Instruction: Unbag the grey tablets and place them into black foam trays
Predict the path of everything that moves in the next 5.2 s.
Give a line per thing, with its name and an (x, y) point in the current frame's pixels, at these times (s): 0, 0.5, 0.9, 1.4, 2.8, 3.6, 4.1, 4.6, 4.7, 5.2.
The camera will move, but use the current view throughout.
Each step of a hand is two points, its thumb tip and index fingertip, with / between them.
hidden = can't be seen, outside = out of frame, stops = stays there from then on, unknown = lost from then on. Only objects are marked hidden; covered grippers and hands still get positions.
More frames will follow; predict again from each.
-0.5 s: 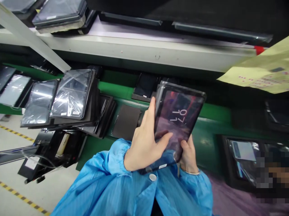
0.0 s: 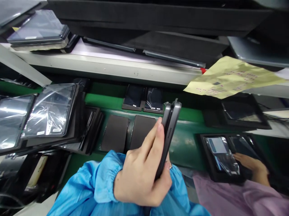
grey tablet with red wallpaper: (170, 135) (163, 131) (140, 136) (130, 133) (147, 133) (192, 150) stops
grey tablet with green-orange wallpaper: (164, 126) (149, 119) (170, 131) (164, 135) hidden hidden hidden hidden hidden (178, 149)
black foam tray: (143, 104) (143, 104) (143, 104) (143, 104) (143, 104) (143, 104) (180, 101) (160, 111) (152, 117) (134, 133)
bagged tablet with one label: (134, 96) (134, 96) (134, 96) (134, 96) (134, 96) (134, 96) (172, 97) (143, 109) (138, 111) (121, 121)
bagged tablet with two labels: (154, 99) (154, 99) (154, 99) (154, 99) (154, 99) (154, 99) (193, 99) (186, 101) (175, 109) (148, 128)
left hand: (165, 161)/(161, 124) (156, 147)/(144, 110) (126, 133)/(122, 125) (120, 130)/(116, 121) (144, 134)/(135, 125) (179, 144)/(179, 137) (152, 101)/(147, 100) unknown

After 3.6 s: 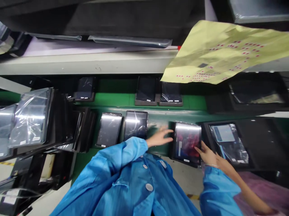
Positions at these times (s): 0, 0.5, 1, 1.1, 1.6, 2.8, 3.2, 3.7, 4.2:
black foam tray: (158, 97) (162, 98) (148, 107) (138, 115) (127, 129) (127, 129) (127, 129) (127, 129) (128, 135)
bagged tablet with one label: (147, 89) (153, 93) (127, 103) (120, 106) (101, 125) (82, 127) (98, 132) (104, 131) (96, 136)
bagged tablet with two labels: (171, 92) (178, 92) (165, 95) (152, 105) (125, 126) (65, 170) (120, 133) (113, 138) (118, 142)
left hand: (171, 138)/(172, 130) (143, 94)/(139, 93) unknown
right hand: (193, 145)/(196, 142) (187, 98)/(190, 97) (171, 109)/(173, 113) (162, 122)/(165, 126) (124, 128)/(137, 120) (157, 139)/(159, 125) (126, 131)/(128, 123) (144, 133)/(151, 130) (153, 140)/(155, 135)

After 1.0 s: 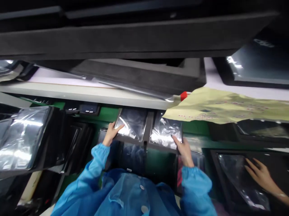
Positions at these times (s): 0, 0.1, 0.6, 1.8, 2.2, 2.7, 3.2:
black foam tray: (148, 128) (138, 137) (124, 150) (124, 150) (124, 150) (124, 150) (125, 158)
bagged tablet with one label: (125, 129) (119, 132) (89, 154) (74, 160) (85, 166) (95, 158) (87, 167)
bagged tablet with two labels: (166, 130) (153, 140) (124, 156) outside (118, 164) (109, 173) (113, 183)
right hand: (172, 134)/(174, 137) (162, 148)/(165, 152) (121, 150)/(136, 141) (156, 175)/(158, 156) (123, 154)/(126, 144) (143, 158)/(150, 154) (151, 169)/(154, 161)

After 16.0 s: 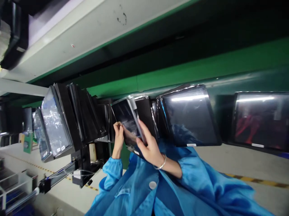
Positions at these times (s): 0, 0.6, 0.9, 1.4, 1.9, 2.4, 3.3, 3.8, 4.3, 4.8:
grey tablet in clear bag: (127, 123) (138, 127) stops
grey tablet with dark screen: (190, 118) (187, 118) (209, 119) (278, 115) (278, 122) outside outside outside (272, 154) outside
grey tablet with blue wallpaper: hidden hidden (163, 111) (181, 117) (182, 119) (237, 126) (217, 132) (206, 137) (199, 157) (253, 153)
dark foam pad: hidden hidden (179, 121) (225, 107) (267, 118) stops
left hand: (121, 125)/(121, 121) (163, 128)/(162, 117) (169, 118)/(162, 113) (176, 117)/(161, 116) (179, 118)/(163, 116) (231, 120)/(244, 112) unknown
right hand: (139, 137)/(139, 119) (193, 123)/(208, 110) (213, 122)/(222, 113) (286, 123)/(283, 111) (287, 125)/outside outside outside (249, 151)/outside outside outside

